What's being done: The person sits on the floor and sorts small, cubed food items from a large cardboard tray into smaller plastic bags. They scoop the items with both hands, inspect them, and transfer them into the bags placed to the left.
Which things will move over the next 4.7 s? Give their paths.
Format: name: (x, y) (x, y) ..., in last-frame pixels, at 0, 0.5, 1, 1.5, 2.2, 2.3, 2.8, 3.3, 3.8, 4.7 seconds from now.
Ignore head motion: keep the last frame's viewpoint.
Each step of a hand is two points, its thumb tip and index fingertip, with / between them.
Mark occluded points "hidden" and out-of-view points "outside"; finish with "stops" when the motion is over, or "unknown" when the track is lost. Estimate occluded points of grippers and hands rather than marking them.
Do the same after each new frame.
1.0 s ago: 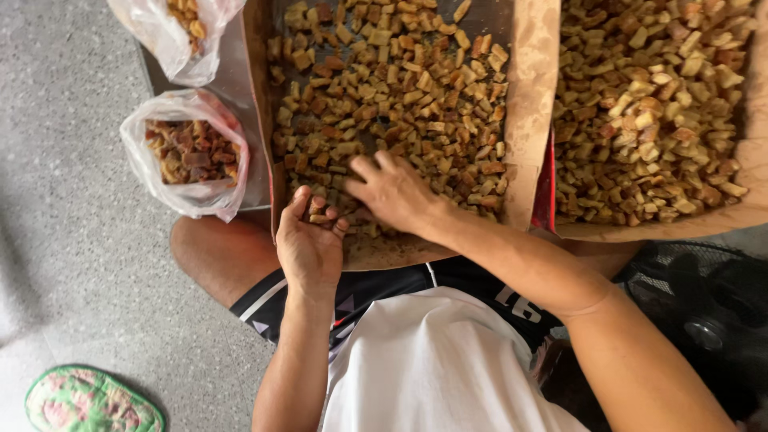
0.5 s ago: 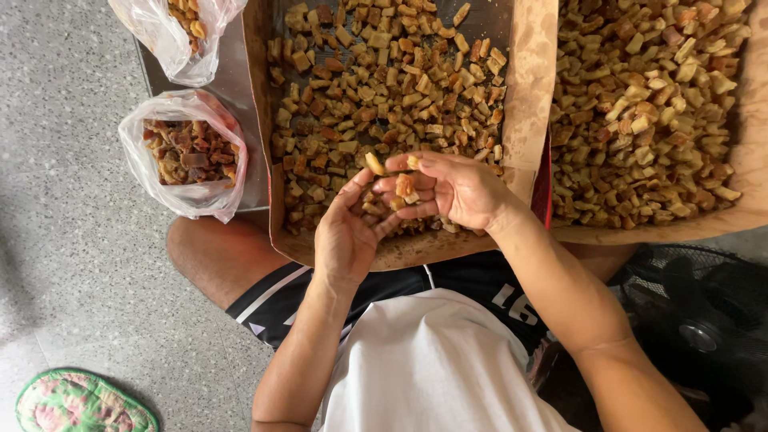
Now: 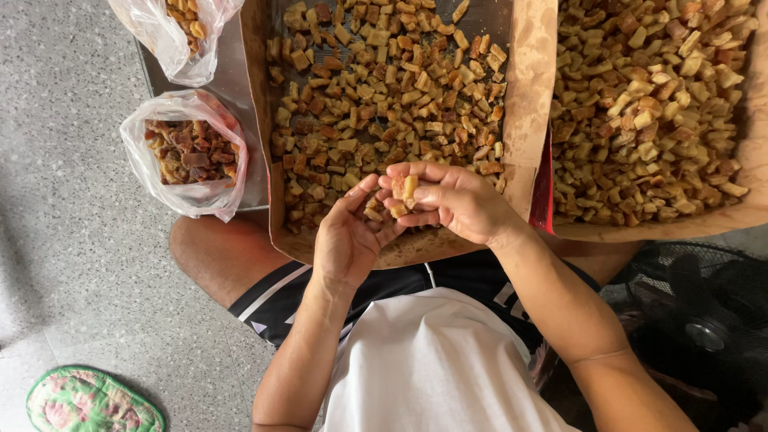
handful of browned food cubes: (373, 211) (369, 219) (344, 226) (361, 222) (380, 247) (379, 248) (365, 232) (374, 225) (350, 204) (353, 186)
handful of golden food cubes: (402, 194) (383, 202) (403, 201) (426, 199) (432, 210) (433, 211) (437, 219) (429, 197) (555, 160) hidden
single golden food cube: hidden hidden hidden (391, 201) (398, 210) (398, 210) (396, 213) (357, 214) hidden hidden
left hand: (352, 192)/(374, 177) (351, 192)/(372, 182) (335, 199)/(343, 186) (383, 212)/(385, 190) (382, 210)/(397, 214) (380, 211)/(396, 217) (390, 224)/(398, 214) (363, 225)/(376, 203) (376, 200)/(374, 181) (368, 177)/(367, 164)
right hand: (422, 189)/(392, 170) (382, 195)/(360, 182) (325, 156)/(315, 140) (399, 215)/(398, 193) (412, 210)/(404, 197) (411, 211)/(404, 200) (405, 227)/(401, 200) (433, 193)/(407, 180) (567, 135)/(550, 143) (398, 193)/(380, 162)

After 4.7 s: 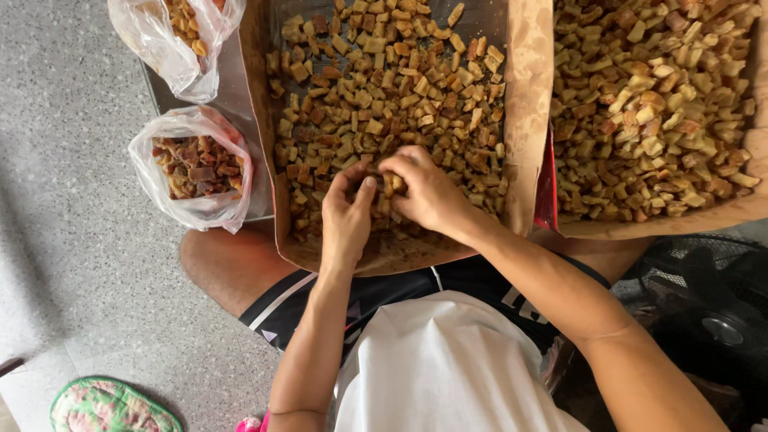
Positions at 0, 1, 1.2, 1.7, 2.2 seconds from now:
handful of browned food cubes: (356, 192) (371, 220) (369, 218) (368, 212) (371, 211)
handful of golden food cubes: (391, 184) (427, 189) (428, 186) (434, 195) (433, 198)
left hand: (371, 182)/(370, 169) (354, 195)/(369, 178) (354, 196)/(366, 176) (340, 195)/(369, 175) (341, 195)/(375, 177)
right hand: (401, 197)/(383, 167) (449, 158)/(410, 154) (454, 155)/(413, 150) (442, 172)/(412, 157) (453, 161)/(416, 162)

